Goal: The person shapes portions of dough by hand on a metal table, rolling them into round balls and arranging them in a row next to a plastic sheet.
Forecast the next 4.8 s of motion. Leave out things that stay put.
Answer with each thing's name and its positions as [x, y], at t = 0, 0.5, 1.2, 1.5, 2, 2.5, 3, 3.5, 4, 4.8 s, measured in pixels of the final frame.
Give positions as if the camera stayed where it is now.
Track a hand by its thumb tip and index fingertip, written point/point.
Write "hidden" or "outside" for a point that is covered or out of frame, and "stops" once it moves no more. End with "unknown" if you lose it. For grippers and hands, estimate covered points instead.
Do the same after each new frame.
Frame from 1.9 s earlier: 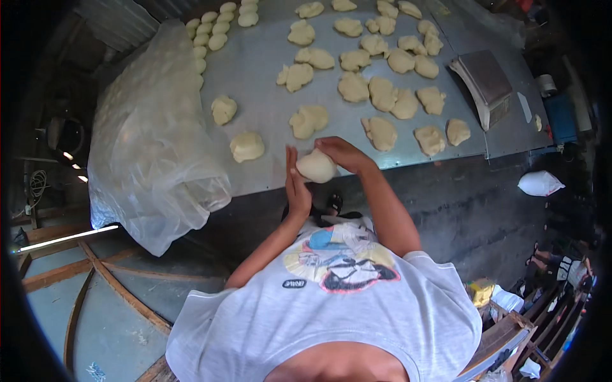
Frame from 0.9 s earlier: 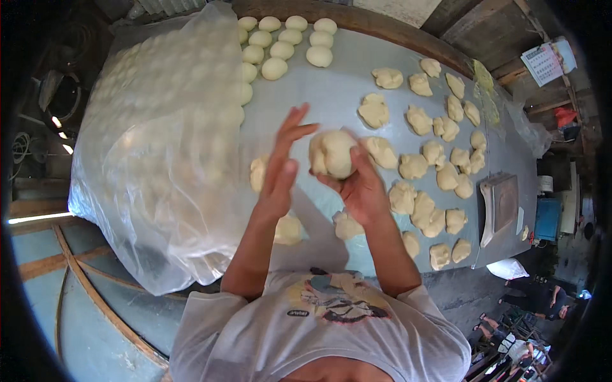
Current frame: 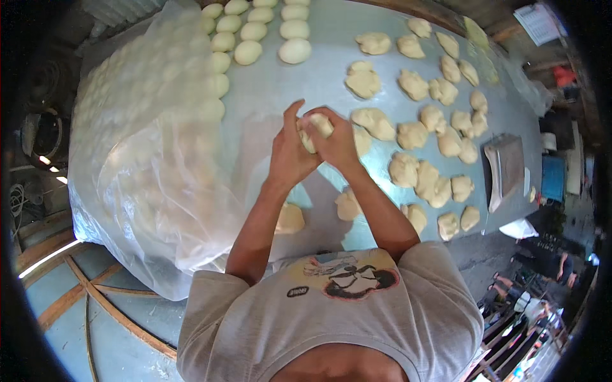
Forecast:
dough portion: [316, 132] [372, 244] [391, 231] [344, 239] [351, 259] [378, 279] [316, 174] [291, 73] stops
dough portion: [289, 219] [289, 219] [289, 219] [289, 219] [289, 219] [289, 219] [289, 219] [290, 211] [352, 207] [372, 228]
left hand: [323, 151]/[294, 107] [360, 236]/[349, 200] [354, 229]/[360, 214] [331, 227]/[337, 218] [346, 268]/[343, 247] [364, 290]/[353, 229] [282, 186]/[297, 165] [300, 217]/[285, 194] [323, 187]/[334, 176] [362, 227]/[367, 213]
right hand: [308, 118]/[314, 111] [400, 233]/[395, 225] [385, 232]/[393, 225] [360, 235]/[355, 233] [360, 241]/[350, 233] [406, 280]/[392, 270] [344, 155]/[326, 136] [291, 94]/[299, 71] [357, 197]/[364, 196] [397, 228]/[392, 216]

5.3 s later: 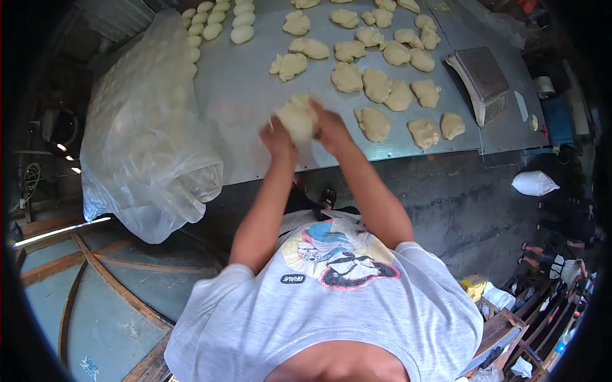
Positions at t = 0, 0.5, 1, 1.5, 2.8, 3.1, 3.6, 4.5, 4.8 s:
dough portion: [295, 122] [310, 155] [300, 112] [250, 89] [240, 50] stops
dough portion: [289, 66] [289, 66] [289, 66] [289, 66] [273, 54] [337, 135] [331, 103] [307, 141] [281, 108]
left hand: [280, 115]/[287, 113] [284, 153]/[287, 142] [262, 92]/[271, 70] [217, 72]/[228, 62] [268, 47]/[267, 49] [283, 137]/[297, 140] [273, 106]/[283, 104] [279, 136]/[279, 118] [257, 79]/[246, 65]
right hand: [303, 102]/[304, 109] [315, 128]/[319, 131] [313, 73]/[306, 95] [263, 59]/[248, 70] [282, 37]/[290, 40] [316, 120]/[325, 126] [313, 100]/[326, 101] [299, 95]/[289, 96] [288, 70]/[286, 84]

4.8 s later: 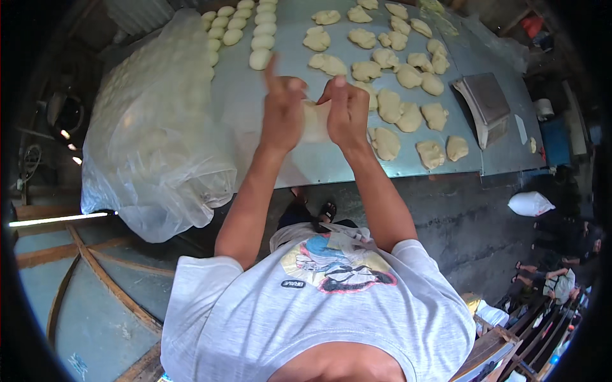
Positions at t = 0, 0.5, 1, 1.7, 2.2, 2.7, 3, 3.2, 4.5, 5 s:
dough portion: [315, 121] [275, 116] [258, 78] stops
dough portion: [321, 122] [321, 122] [321, 122] [285, 107] [322, 162] [347, 146] [324, 82] [354, 108] [253, 68] [258, 95]
left hand: [297, 90]/[282, 75] [259, 96]/[272, 90] [239, 88]/[235, 82] [282, 98]/[289, 101] [287, 147]/[302, 149] [291, 142]/[303, 145] [290, 82]/[297, 84] [288, 109]/[297, 105] [185, 80]/[205, 66] [270, 110]/[265, 94]
right hand: [327, 86]/[321, 99] [282, 83]/[274, 89] [255, 78]/[256, 63] [296, 110]/[303, 107] [317, 143]/[327, 148] [319, 133]/[330, 138] [318, 71]/[332, 69] [335, 113]/[348, 111] [256, 75]/[257, 59] [309, 72]/[313, 53]

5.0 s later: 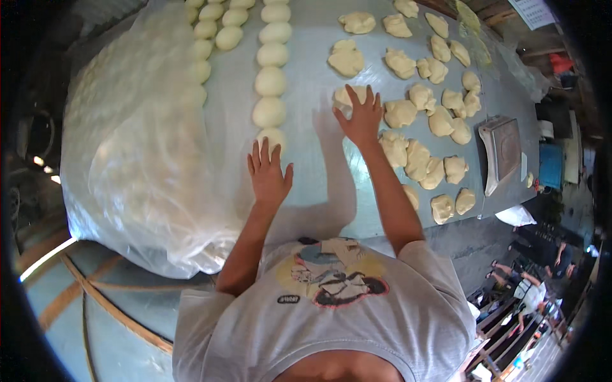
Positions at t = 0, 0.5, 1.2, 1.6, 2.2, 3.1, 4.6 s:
dough portion: [353, 96] [320, 132] [324, 208] [330, 226] [329, 227] hidden [271, 176]
left hand: [286, 163]/[281, 143] [332, 130]/[307, 107] [323, 203]/[323, 194] [306, 207]/[314, 199] [308, 198]/[313, 189] [366, 228]/[353, 195] [286, 193]/[274, 170]
right hand: [334, 110]/[344, 86] [332, 127]/[333, 118] [348, 195]/[345, 196] [333, 208]/[336, 211] [339, 200]/[336, 201] [371, 231]/[361, 206] [343, 81]/[355, 54]

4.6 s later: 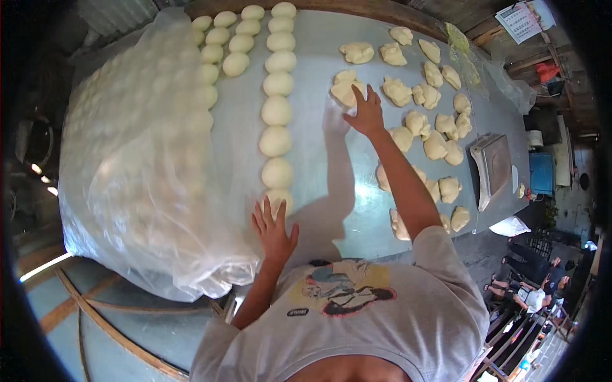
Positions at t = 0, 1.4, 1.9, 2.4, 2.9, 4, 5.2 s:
dough portion: [347, 89] [339, 239] [345, 253] [365, 238] [379, 211] [339, 290] [280, 235]
left hand: [292, 220]/[282, 197] [325, 215]/[333, 207] [309, 229]/[318, 223] [317, 226]/[317, 214] [335, 229]/[339, 211] [350, 300]/[354, 278] [251, 237]/[244, 232]
right hand: [345, 111]/[356, 85] [346, 220]/[342, 220] [341, 231]/[344, 227] [356, 223]/[366, 224] [367, 219]/[377, 210] [369, 300]/[340, 277] [269, 152]/[270, 128]

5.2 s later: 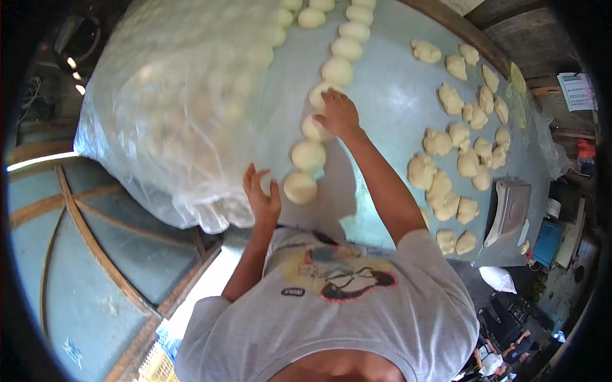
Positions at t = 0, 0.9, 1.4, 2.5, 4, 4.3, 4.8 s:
dough portion: [426, 52] [424, 48] [367, 124] [412, 209] [373, 248] [412, 239] [378, 89]
left hand: [271, 178]/[267, 169] [268, 146]/[267, 148] [371, 124]/[357, 103] [358, 169]/[371, 158] [352, 230]/[358, 206] [380, 177]/[376, 137] [358, 60]/[374, 67]
right hand: [318, 105]/[327, 84] [405, 42]/[420, 36] [371, 128]/[372, 105] [398, 185]/[405, 183] [373, 199]/[348, 188] [431, 195]/[406, 193] [400, 81]/[377, 74]

